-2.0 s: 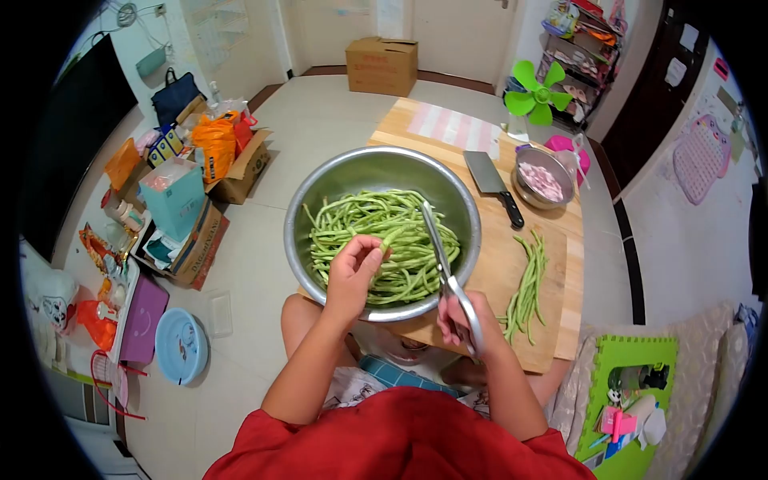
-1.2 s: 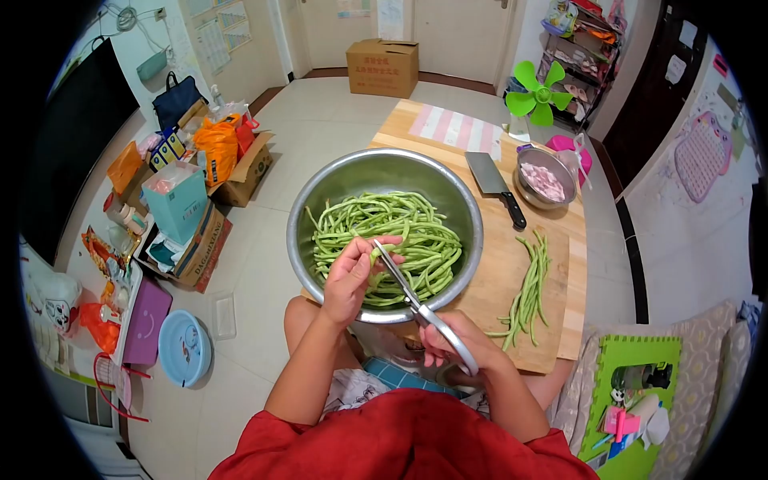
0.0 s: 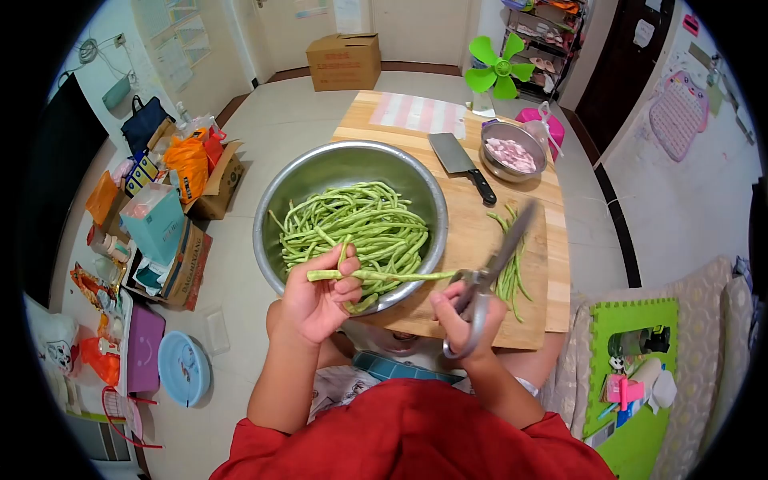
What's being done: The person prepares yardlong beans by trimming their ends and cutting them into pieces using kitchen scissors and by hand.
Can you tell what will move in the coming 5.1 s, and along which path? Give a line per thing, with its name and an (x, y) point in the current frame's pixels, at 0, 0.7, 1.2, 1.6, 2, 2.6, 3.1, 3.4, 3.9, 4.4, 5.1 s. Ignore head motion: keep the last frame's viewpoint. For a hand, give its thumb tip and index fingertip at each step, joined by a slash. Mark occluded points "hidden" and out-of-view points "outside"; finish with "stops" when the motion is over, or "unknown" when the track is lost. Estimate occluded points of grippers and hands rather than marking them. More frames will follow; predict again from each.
silver kitchen scissors: (482, 281) (525, 267) (512, 259) (405, 256) (390, 251) (410, 255) (376, 224) (361, 163) (382, 226) (408, 170) (402, 203)
green yardlong bean: (372, 276) (489, 269) hidden hidden hidden hidden hidden hidden hidden hidden hidden
pale green yardlong bean: hidden hidden hidden hidden hidden hidden (382, 300) (331, 281) (327, 245) (374, 234) (388, 287)
left hand: (333, 243)/(349, 246) (499, 227)/(499, 233) (493, 273)/(484, 231) (486, 403)/(513, 302) (412, 465)/(516, 438) (329, 266)/(344, 253) (375, 328)/(394, 330) (296, 270)/(314, 267) (290, 202)/(302, 198) (365, 262)/(374, 280) (364, 237)/(367, 238)
right hand: (430, 292)/(439, 293) (506, 278)/(504, 282) (491, 278)/(489, 283) (384, 291)/(395, 302) (370, 287)/(379, 297) (390, 284)/(396, 291) (357, 255)/(364, 259) (335, 220)/(347, 209) (367, 275)/(376, 262) (378, 200)/(375, 196) (375, 230)/(382, 229)

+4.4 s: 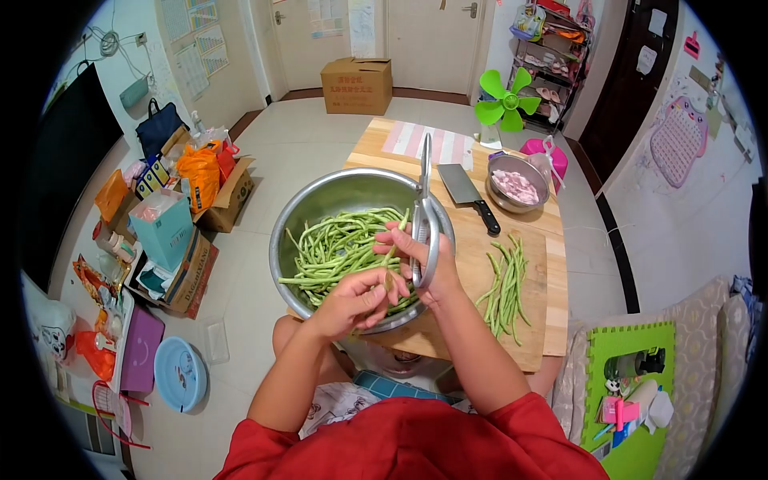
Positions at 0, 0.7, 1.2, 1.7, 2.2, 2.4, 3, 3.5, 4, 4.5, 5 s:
silver kitchen scissors: (424, 202) (416, 231) (416, 231) (384, 253) (379, 313) (368, 367) (353, 373) (363, 370) (374, 370) (352, 367) (332, 358)
pale green yardlong bean: (391, 258) (399, 308) (394, 306) (377, 312) (361, 348) (356, 388) (343, 395) (350, 393) (361, 393) (344, 387) (327, 377)
left hand: (383, 283)/(390, 300) (379, 260)/(381, 262) (385, 266)/(384, 260) (371, 261)/(381, 264) (383, 336)/(385, 325) (372, 386)/(373, 374) (359, 390)/(356, 382) (368, 388)/(365, 379) (378, 389)/(373, 380) (359, 382)/(354, 373) (341, 373)/(336, 366)
right hand: (397, 227)/(392, 223) (390, 255)/(396, 254) (393, 262)/(395, 259) (389, 287)/(403, 282) (436, 354)/(432, 336) (457, 425)/(449, 417) (429, 409)/(414, 397) (414, 440)/(403, 437) (406, 438)/(396, 428) (413, 388)/(409, 373) (413, 347)/(415, 334)

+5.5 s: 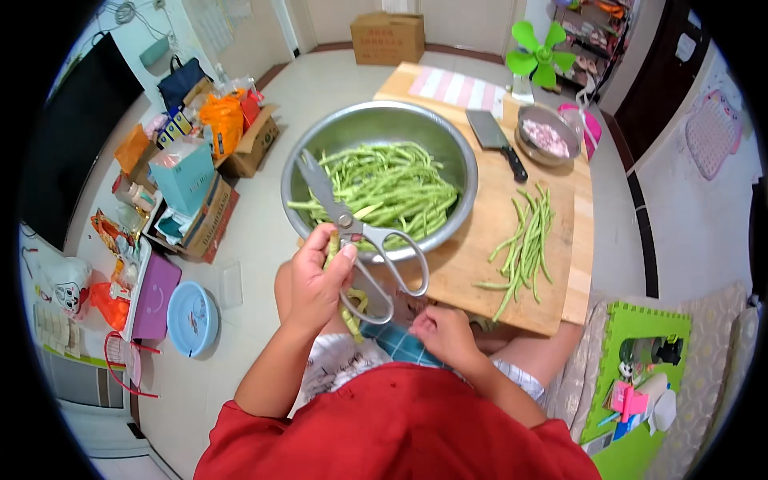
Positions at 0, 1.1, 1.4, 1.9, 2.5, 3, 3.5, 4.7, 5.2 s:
silver kitchen scissors: (348, 223) (378, 151) (368, 158) (378, 165) (407, 172) (399, 184) (388, 171) (397, 171) (382, 164)
pale green yardlong bean: (332, 252) (347, 205) (345, 201) (350, 198) (361, 198) (336, 167) (336, 166) (344, 184) (354, 192)
left hand: (353, 241)/(352, 231) (357, 164)/(355, 166) (354, 162)/(364, 165) (354, 166)/(370, 173) (371, 172)/(381, 179) (335, 159)/(342, 156) (333, 161)/(337, 158) (336, 162)/(342, 155) (340, 166)/(351, 156)
right hand: (415, 326)/(418, 324) (401, 216)/(439, 213) (396, 224)/(436, 218) (399, 225)/(439, 228) (414, 221)/(444, 232) (410, 230)/(436, 248) (408, 219)/(423, 246) (415, 214)/(426, 246) (398, 227)/(419, 215)

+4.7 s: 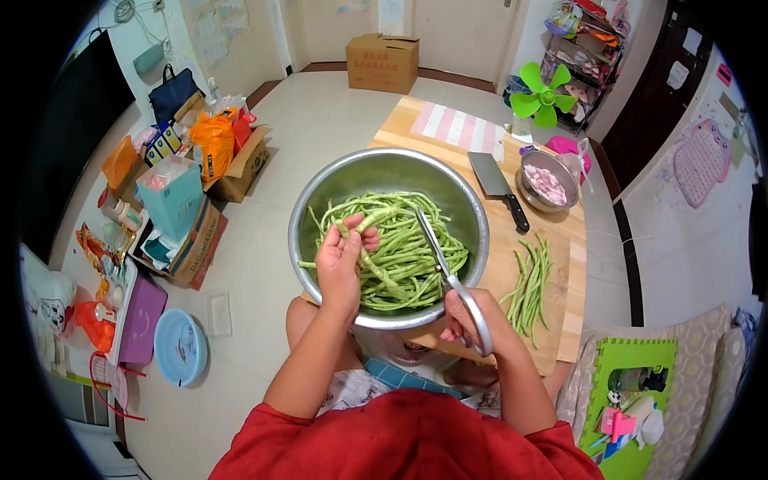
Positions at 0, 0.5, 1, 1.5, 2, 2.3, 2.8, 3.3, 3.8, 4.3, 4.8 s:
silver kitchen scissors: (450, 280) (428, 262) (454, 249) (434, 239) (431, 245) (436, 237) stops
pale green yardlong bean: (364, 252) (374, 260) (425, 261) (374, 259) (345, 241) (412, 279) (406, 253) (452, 200) (455, 198) (388, 236) (392, 254)
left hand: (356, 228)/(360, 219) (359, 232)/(369, 219) (410, 277)/(408, 260) (371, 258)/(373, 254) (335, 219)/(338, 206) (415, 278)/(423, 268) (387, 292)/(400, 281) (413, 278)/(410, 263) (408, 264)/(395, 256) (387, 249)/(395, 249) (387, 254)/(387, 245)
right hand: (441, 291)/(446, 316) (418, 296)/(438, 284) (431, 280)/(442, 273) (440, 262)/(458, 258) (440, 255)/(450, 242) (410, 232)/(393, 256) (398, 261)/(408, 223) (424, 212)/(440, 172) (431, 206)/(445, 165) (398, 242)/(406, 229) (395, 258)/(400, 256)

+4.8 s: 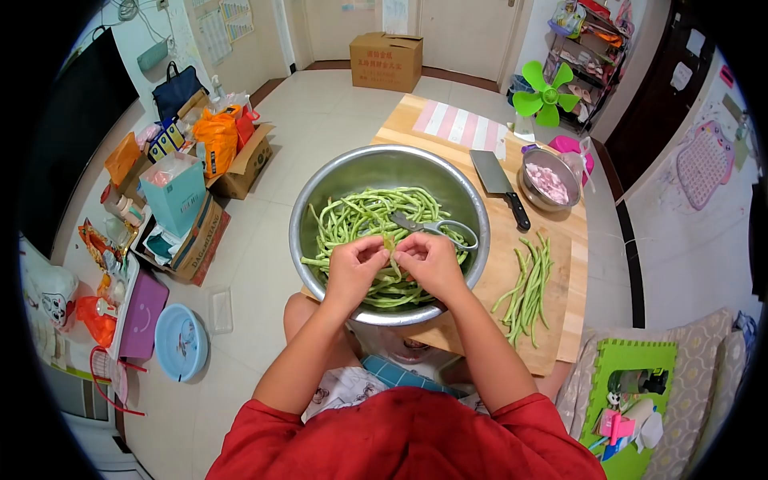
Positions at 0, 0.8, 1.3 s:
pale green yardlong bean: (391, 250) (395, 241) (403, 214)
left hand: (386, 250)/(386, 241) (388, 247)/(383, 228) (398, 216)/(397, 214)
right hand: (394, 254)/(399, 252) (399, 245)/(401, 240) (410, 212)/(411, 206)

